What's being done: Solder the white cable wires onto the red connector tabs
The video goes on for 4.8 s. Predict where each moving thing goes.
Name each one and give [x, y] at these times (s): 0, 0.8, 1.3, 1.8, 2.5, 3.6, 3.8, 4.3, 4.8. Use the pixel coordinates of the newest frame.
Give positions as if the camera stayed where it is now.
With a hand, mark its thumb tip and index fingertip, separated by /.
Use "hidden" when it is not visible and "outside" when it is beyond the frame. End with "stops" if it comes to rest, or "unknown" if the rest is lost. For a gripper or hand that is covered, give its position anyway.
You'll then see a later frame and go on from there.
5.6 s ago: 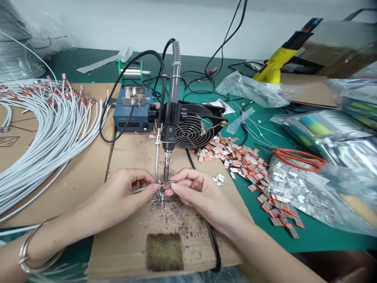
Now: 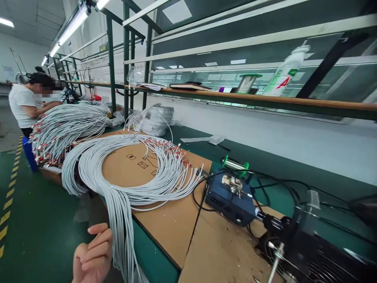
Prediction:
white cable: hidden [159, 200] [183, 157] outside outside outside outside outside outside
left hand: [90, 252]/[88, 233] [160, 198]/[161, 199] [177, 172]/[175, 181] unknown

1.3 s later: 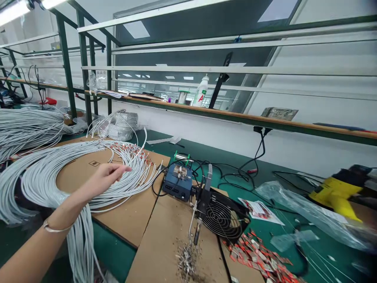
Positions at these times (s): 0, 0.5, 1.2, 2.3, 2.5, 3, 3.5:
white cable: [137, 155] outside outside outside [94, 278] [94, 282] outside
left hand: [131, 167]/[133, 176] outside outside outside outside outside outside

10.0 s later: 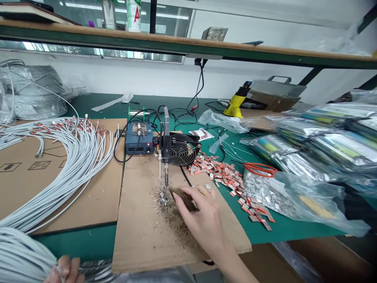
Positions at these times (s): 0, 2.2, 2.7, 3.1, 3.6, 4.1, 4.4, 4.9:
white cable: hidden hidden hidden hidden [121, 232] [126, 228] [126, 228] [129, 225]
brown cleaning sponge: [184, 198] [167, 227] stops
red USB connector: hidden hidden hidden [194, 173] [181, 189] [171, 193] stops

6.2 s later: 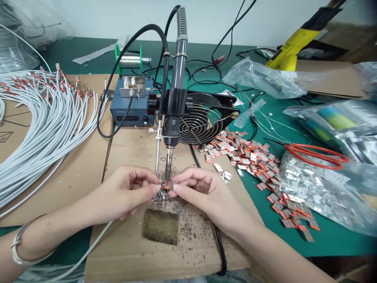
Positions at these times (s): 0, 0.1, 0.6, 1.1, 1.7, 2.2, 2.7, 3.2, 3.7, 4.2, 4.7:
white cable: [100, 237] [100, 235] [100, 235] [99, 237] [99, 237] [99, 238] [100, 238] [100, 236] [101, 236] [91, 237] [90, 239]

